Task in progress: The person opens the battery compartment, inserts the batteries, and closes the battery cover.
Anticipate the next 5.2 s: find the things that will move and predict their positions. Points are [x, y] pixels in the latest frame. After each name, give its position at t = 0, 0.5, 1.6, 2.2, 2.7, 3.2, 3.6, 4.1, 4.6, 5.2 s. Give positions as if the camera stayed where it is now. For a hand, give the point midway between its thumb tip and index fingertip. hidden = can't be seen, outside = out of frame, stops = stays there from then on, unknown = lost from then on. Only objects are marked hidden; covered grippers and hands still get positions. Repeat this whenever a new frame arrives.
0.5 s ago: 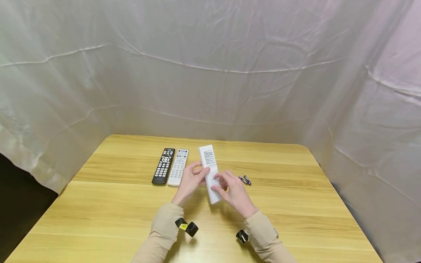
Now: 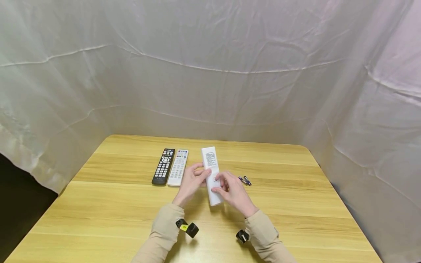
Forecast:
white battery cover: [216, 187] [217, 187] [217, 185] [219, 182] [227, 179] [244, 174] [254, 174] [259, 178] [262, 181] [263, 186]
right hand: [216, 186] [216, 186] [216, 185] [217, 183] [226, 179] [242, 174] [253, 173] [259, 175] [262, 179] [263, 183]

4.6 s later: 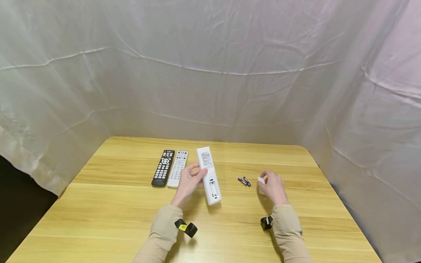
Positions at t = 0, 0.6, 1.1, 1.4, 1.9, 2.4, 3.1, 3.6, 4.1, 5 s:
right hand: [261, 180] [263, 183] [262, 185] [262, 185] [250, 178] [238, 183] [238, 186] [239, 186] [243, 189] [246, 192]

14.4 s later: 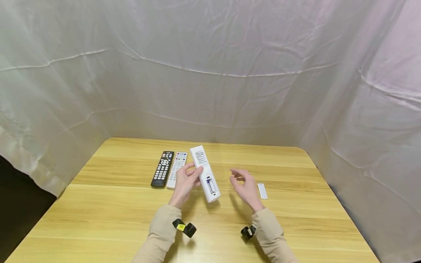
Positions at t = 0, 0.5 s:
right hand: [232, 173] [244, 171]

